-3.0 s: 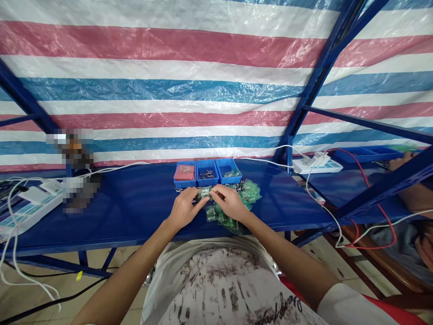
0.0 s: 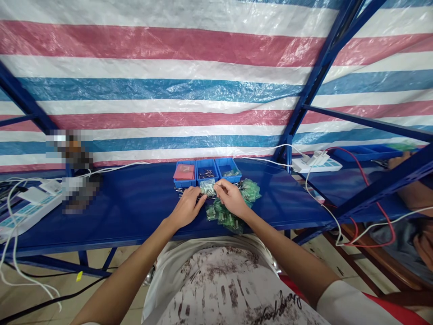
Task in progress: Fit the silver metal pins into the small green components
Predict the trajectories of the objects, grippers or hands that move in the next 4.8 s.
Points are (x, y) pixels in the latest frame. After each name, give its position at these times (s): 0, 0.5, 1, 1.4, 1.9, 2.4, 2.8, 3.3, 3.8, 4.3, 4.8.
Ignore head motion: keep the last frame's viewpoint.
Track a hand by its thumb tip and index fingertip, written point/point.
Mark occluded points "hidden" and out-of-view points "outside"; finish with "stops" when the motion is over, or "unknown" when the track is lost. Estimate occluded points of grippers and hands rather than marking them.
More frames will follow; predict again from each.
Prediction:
left hand: (206, 196)/(204, 199) (204, 195)/(201, 199) (204, 195)/(200, 201) (204, 195)/(199, 201) (205, 196)/(202, 200) (205, 196)/(201, 200) (205, 196)/(202, 199) (205, 196)/(202, 199) (204, 196)/(203, 181) (203, 197)/(206, 180) (204, 198)/(207, 191)
right hand: (215, 185)/(218, 194) (214, 187)/(215, 194) (213, 188)/(215, 194) (210, 193)/(220, 197) (211, 192)/(223, 196) (211, 192)/(222, 196) (211, 193)/(222, 196) (211, 193)/(220, 197) (211, 194)/(221, 197) (213, 191)/(219, 197) (212, 195)/(217, 201)

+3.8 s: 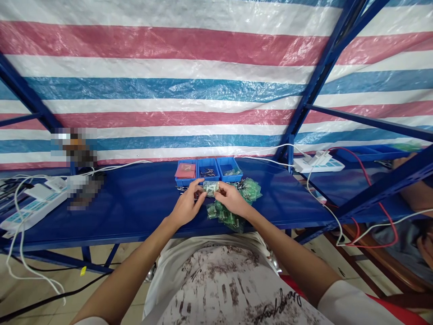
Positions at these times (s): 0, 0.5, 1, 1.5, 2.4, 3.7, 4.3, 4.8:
small green component: (211, 188) (212, 188) (210, 194) (208, 190) (212, 187) (207, 189) (226, 172) (235, 168)
left hand: (205, 194)/(204, 180) (205, 195)/(207, 179) (205, 196)/(208, 190) (205, 194)/(206, 195) (210, 201)/(214, 191) (204, 193)/(205, 194) (206, 194)/(207, 188) (206, 196)/(207, 190)
right hand: (213, 193)/(222, 196) (215, 189)/(220, 196) (213, 193)/(218, 200) (212, 188)/(216, 189) (219, 180)/(215, 184) (211, 189)/(212, 191) (232, 173)/(227, 169) (233, 175)/(237, 164)

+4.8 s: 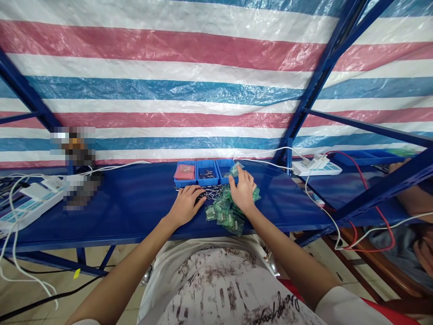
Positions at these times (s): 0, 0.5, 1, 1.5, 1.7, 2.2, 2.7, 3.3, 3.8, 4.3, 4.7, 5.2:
small green component: hidden hidden hidden hidden hidden hidden (216, 204) (211, 193) (210, 188) (210, 190) stops
left hand: (205, 198)/(206, 191) (205, 199)/(201, 189) (205, 199)/(202, 189) (215, 213)/(217, 203) (214, 213)/(217, 206) (215, 216)/(214, 207) (212, 209)/(214, 205) (205, 198)/(208, 195) (202, 191)/(203, 193) (203, 193)/(204, 191) (203, 194)/(205, 189) (206, 198)/(210, 188)
right hand: (232, 177)/(237, 166) (222, 182)/(223, 174) (212, 195)/(211, 192) (215, 191)/(215, 191) (217, 189)/(216, 189) (219, 225)/(220, 205) (220, 217)/(223, 212) (216, 193)/(214, 195) (220, 190)/(217, 189) stops

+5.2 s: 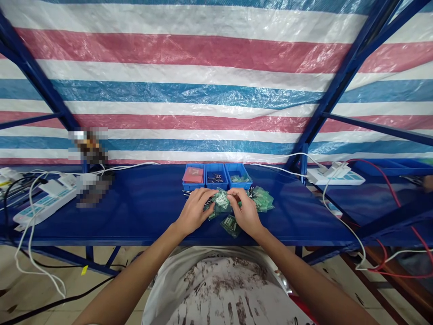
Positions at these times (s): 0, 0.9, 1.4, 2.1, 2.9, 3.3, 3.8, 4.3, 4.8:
left hand: (214, 204)/(219, 193) (213, 201)/(215, 202) (212, 200)/(216, 193) (214, 201)/(216, 198) (214, 202)/(218, 193) (213, 201)/(215, 200) (214, 201)/(216, 197) (213, 201)/(217, 190) (213, 202)/(216, 191)

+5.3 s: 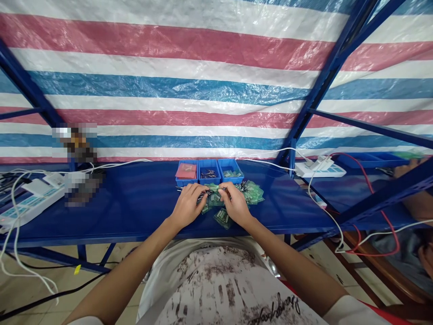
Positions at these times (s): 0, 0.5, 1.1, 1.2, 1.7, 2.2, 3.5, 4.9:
left hand: (207, 196)/(210, 190) (211, 199)/(210, 186) (210, 197)/(210, 184) (210, 198)/(210, 184) (213, 202)/(211, 183) (206, 195)/(206, 197) (209, 195)/(204, 198) (212, 199)/(208, 201)
right hand: (221, 190)/(219, 191) (220, 191)/(218, 186) (220, 190)/(219, 184) (220, 190)/(219, 184) (220, 190)/(216, 186) (218, 192)/(213, 193) (215, 195)/(218, 198) (217, 198)/(218, 200)

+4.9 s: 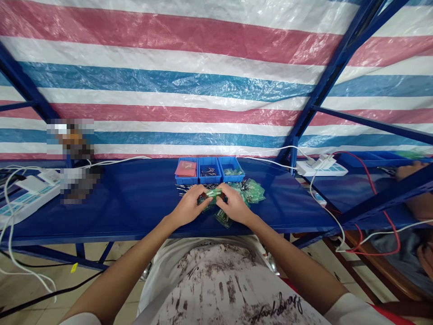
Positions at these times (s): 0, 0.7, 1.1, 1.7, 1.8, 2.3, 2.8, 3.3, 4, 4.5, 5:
left hand: (213, 198)/(209, 200) (213, 197)/(211, 199) (211, 196)/(206, 200) (211, 196)/(206, 200) (211, 196)/(206, 201) (211, 195)/(207, 199) (210, 195)/(210, 196) (206, 191)/(205, 193) (205, 191)/(207, 190) (207, 195)/(210, 186) (212, 200)/(213, 186)
right hand: (217, 196)/(218, 199) (219, 197)/(215, 195) (222, 194)/(217, 193) (219, 195)/(216, 193) (219, 195)/(217, 194) (220, 195)/(219, 196) (221, 195)/(217, 192) (221, 192)/(218, 180) (220, 191)/(215, 188) (219, 189)/(221, 195) (221, 187)/(227, 197)

